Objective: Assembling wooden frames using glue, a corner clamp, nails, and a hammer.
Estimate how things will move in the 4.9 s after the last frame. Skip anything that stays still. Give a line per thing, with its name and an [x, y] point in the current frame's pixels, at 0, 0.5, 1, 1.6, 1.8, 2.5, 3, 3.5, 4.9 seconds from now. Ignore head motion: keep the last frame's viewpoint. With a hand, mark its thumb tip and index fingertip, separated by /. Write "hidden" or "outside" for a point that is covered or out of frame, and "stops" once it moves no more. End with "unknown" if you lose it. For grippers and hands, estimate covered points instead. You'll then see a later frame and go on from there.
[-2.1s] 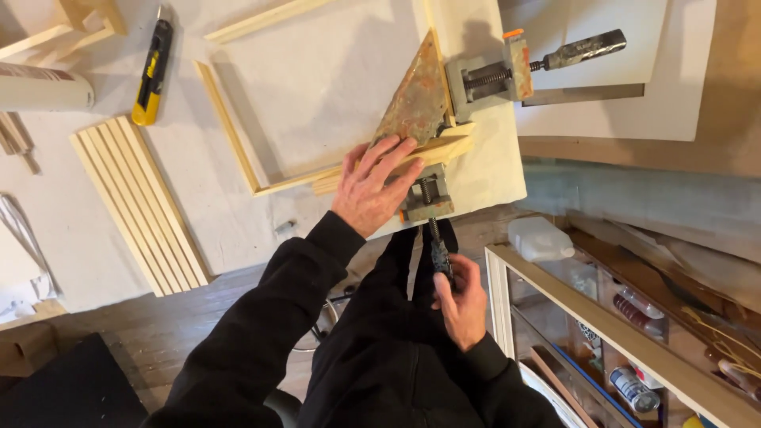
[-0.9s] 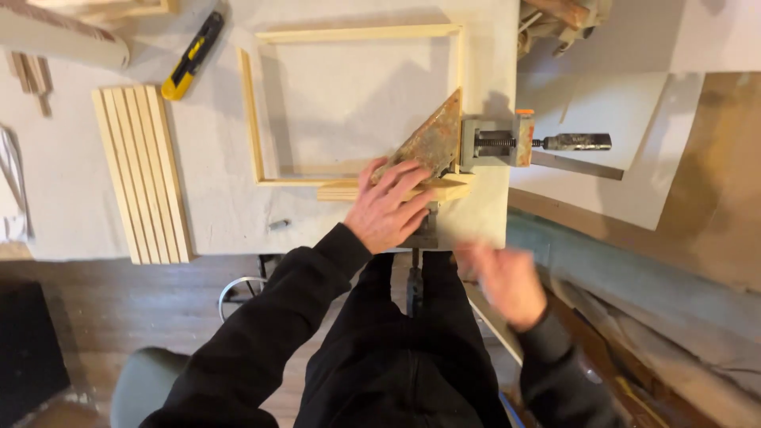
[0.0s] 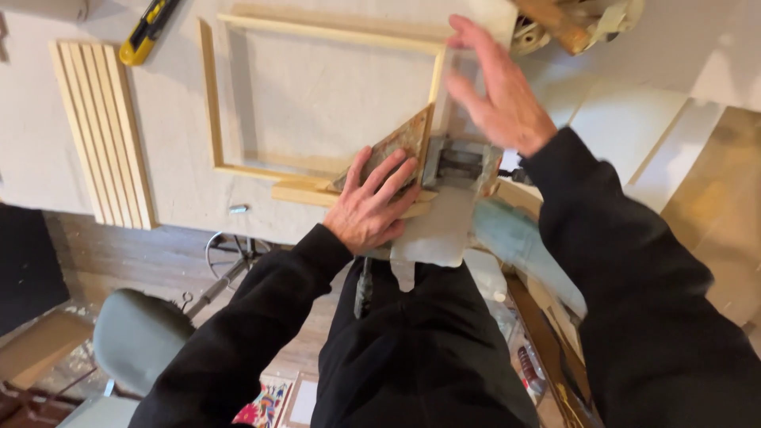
rusty triangular plate: [402, 147] [398, 141] [395, 141] [393, 141] [393, 140] [384, 140] [393, 134] [388, 134] [389, 167]
black clamp screw handle: [363, 292] [363, 292] [363, 292] [363, 292] [363, 292] [363, 292] [359, 293] [375, 304] [375, 304]
black clamp screw handle: [531, 180] [536, 171] [536, 168] [541, 168] [543, 167] [513, 165] [510, 180] [510, 180] hidden
left hand: [395, 225]/[415, 188] [396, 224]/[414, 185] [396, 221]/[414, 185] [394, 217]/[412, 182] [393, 216]/[412, 182] [388, 218]/[404, 181] [378, 211]/[400, 179] [376, 208]/[397, 177] [300, 188]/[316, 176]
right hand: [450, 85]/[464, 30] [553, 167]/[553, 163] [547, 174]/[549, 166] [550, 174]/[546, 156] [553, 147]/[541, 177] [509, 172]/[524, 178] [374, 286]/[351, 284] [335, 268]/[393, 255] [356, 236]/[401, 213]

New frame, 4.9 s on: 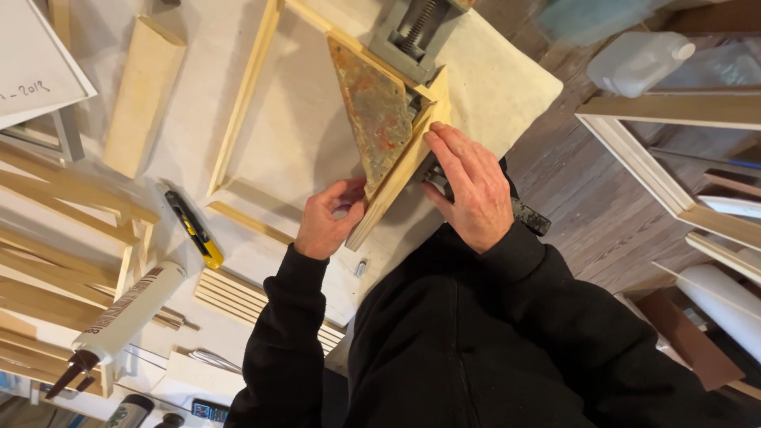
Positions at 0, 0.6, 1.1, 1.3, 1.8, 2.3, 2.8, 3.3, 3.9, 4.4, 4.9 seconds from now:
black clamp screw handle: [530, 219] [530, 219] [530, 219] [530, 219] hidden hidden hidden hidden [505, 209] [508, 218] hidden
left hand: [363, 202]/[366, 182] [367, 202]/[371, 182] [365, 204]/[367, 181] [363, 204]/[365, 182] [362, 205]/[361, 183] [361, 205]/[361, 183] [359, 205]/[359, 183] [356, 204]/[355, 181] [354, 202]/[352, 180] [346, 205]/[345, 179] [346, 201]/[345, 177]
right hand: [430, 191]/[431, 133] [436, 198]/[442, 140] [437, 198]/[446, 141] [438, 198]/[447, 141] [444, 118]/[461, 107] [441, 116]/[454, 111] [450, 106]/[450, 109] [483, 135]/[480, 130] [517, 220]/[515, 203] [517, 203]/[493, 221] [442, 152]/[471, 82]

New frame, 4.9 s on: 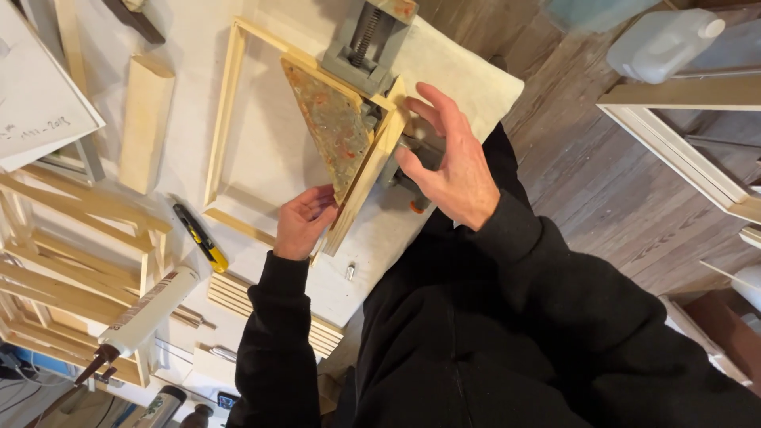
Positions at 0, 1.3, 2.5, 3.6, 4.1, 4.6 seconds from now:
rectangular wooden frame: [289, 140] [295, 166] stops
small strip of nails: [350, 271] [350, 271] [350, 271] hidden [411, 317] [430, 333]
left hand: [335, 210]/[335, 188] [373, 134]/[362, 116] [476, 189]/[489, 204] [359, 267]/[349, 267] [404, 348]/[403, 330] [425, 347]/[425, 333]
right hand: [401, 159]/[422, 88] [476, 145]/[473, 140] [415, 10]/outside [386, 192]/[374, 185] [408, 352]/[388, 359] [424, 359]/[406, 367]

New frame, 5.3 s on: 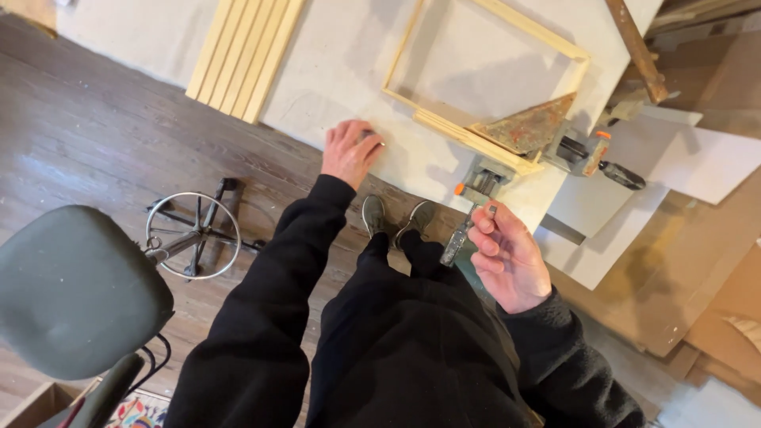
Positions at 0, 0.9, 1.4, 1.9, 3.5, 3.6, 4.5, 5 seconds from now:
wooden-handled hammer: [630, 33] [630, 33] [630, 33] [630, 33] hidden hidden [594, 140] [644, 171]
small strip of nails: [371, 136] [384, 159] stops
tiny nail: [492, 212] [567, 247] [594, 291] [583, 304] hidden hidden hidden hidden
left hand: [379, 148]/[375, 139] [577, 254]/[583, 247] [602, 292]/[612, 296] [526, 331]/[526, 333] [549, 183]/[553, 179] [548, 183]/[551, 179] [547, 184]/[548, 177] [542, 186]/[547, 182]
right hand: [502, 210]/[492, 218] [563, 239]/[559, 249] [590, 282]/[583, 285] [598, 300]/[594, 309] [655, 74]/[665, 76] [656, 88]/[667, 91] [554, 173]/[579, 170] [603, 194]/[610, 188]

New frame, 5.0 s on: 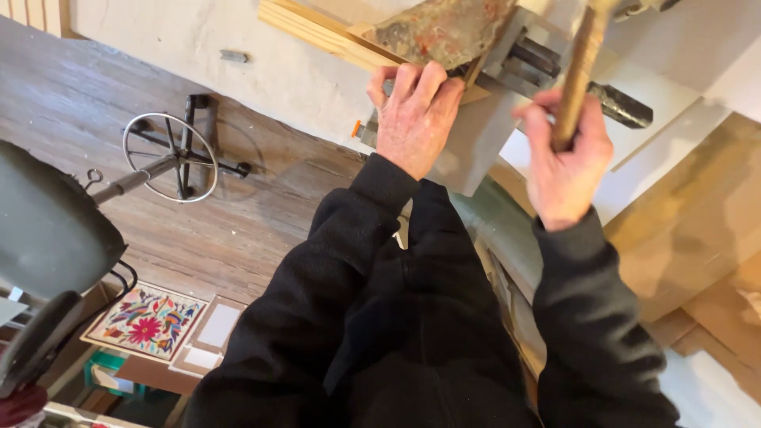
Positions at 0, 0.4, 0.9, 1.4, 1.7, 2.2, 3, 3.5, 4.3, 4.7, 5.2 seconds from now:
wooden-handled hammer: [580, 65] [555, 186] [472, 177] [547, 205] [518, 262] [481, 234] [474, 153] [518, 160] outside outside outside
black clamp screw handle: [622, 107] [622, 107] [622, 107] [622, 107] [622, 107] [622, 107] [622, 107] [622, 107] [622, 107] [622, 107] [576, 95]
left hand: [455, 94]/[455, 88] [456, 99]/[456, 91] [453, 98]/[452, 90] [452, 98]/[455, 91] [449, 107]/[457, 24] [453, 80]/outside [447, 82]/outside [447, 82]/outside [422, 121]/[425, 78] [377, 201]/[347, 187] [382, 183]/[372, 196]
right hand: [533, 109]/[547, 100] [531, 246]/[544, 212] [487, 227]/[509, 181] [529, 253]/[572, 208] [502, 293]/[509, 277] [485, 276]/[488, 272] [484, 219]/[495, 225] [497, 226]/[506, 230] [665, 93]/[682, 68] outside [558, 107]/[579, 109]

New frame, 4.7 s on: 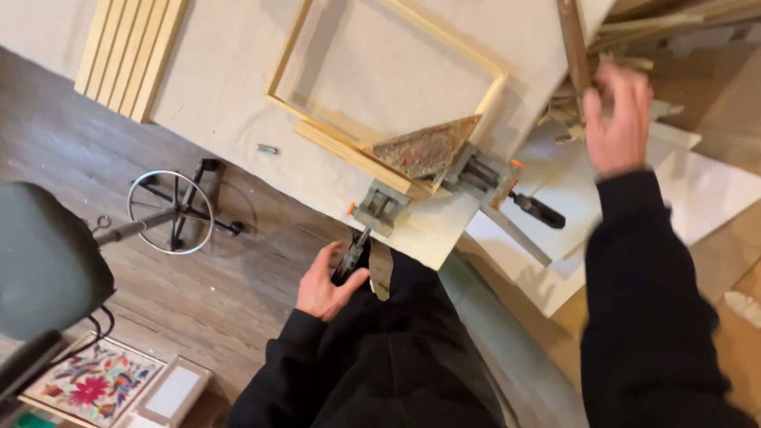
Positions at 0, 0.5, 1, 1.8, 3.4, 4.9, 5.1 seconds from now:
rectangular wooden frame: [384, 83] [384, 83] [384, 83] [384, 83] [384, 83] [384, 53] [385, 68]
rusty triangular plate: [428, 149] [428, 149] [428, 149] [428, 149] [392, 92] [376, 59] [376, 59]
wooden-handled hammer: [571, 33] [580, 57] [580, 57] [580, 57] [580, 57] hidden hidden
black clamp screw handle: [541, 212] [521, 207] [550, 208] [552, 204] [536, 203] stops
left hand: [361, 270]/[338, 256] [368, 255]/[358, 265] [363, 269]/[348, 263] [368, 270]/[353, 261] [380, 138]/[371, 72] unknown
right hand: [585, 109]/[591, 94] [510, 213]/[526, 216] [566, 197]/[556, 232] [575, 205]/[556, 216] [523, 120]/[535, 103] [233, 88]/[254, 68] [249, 79]/[264, 65]

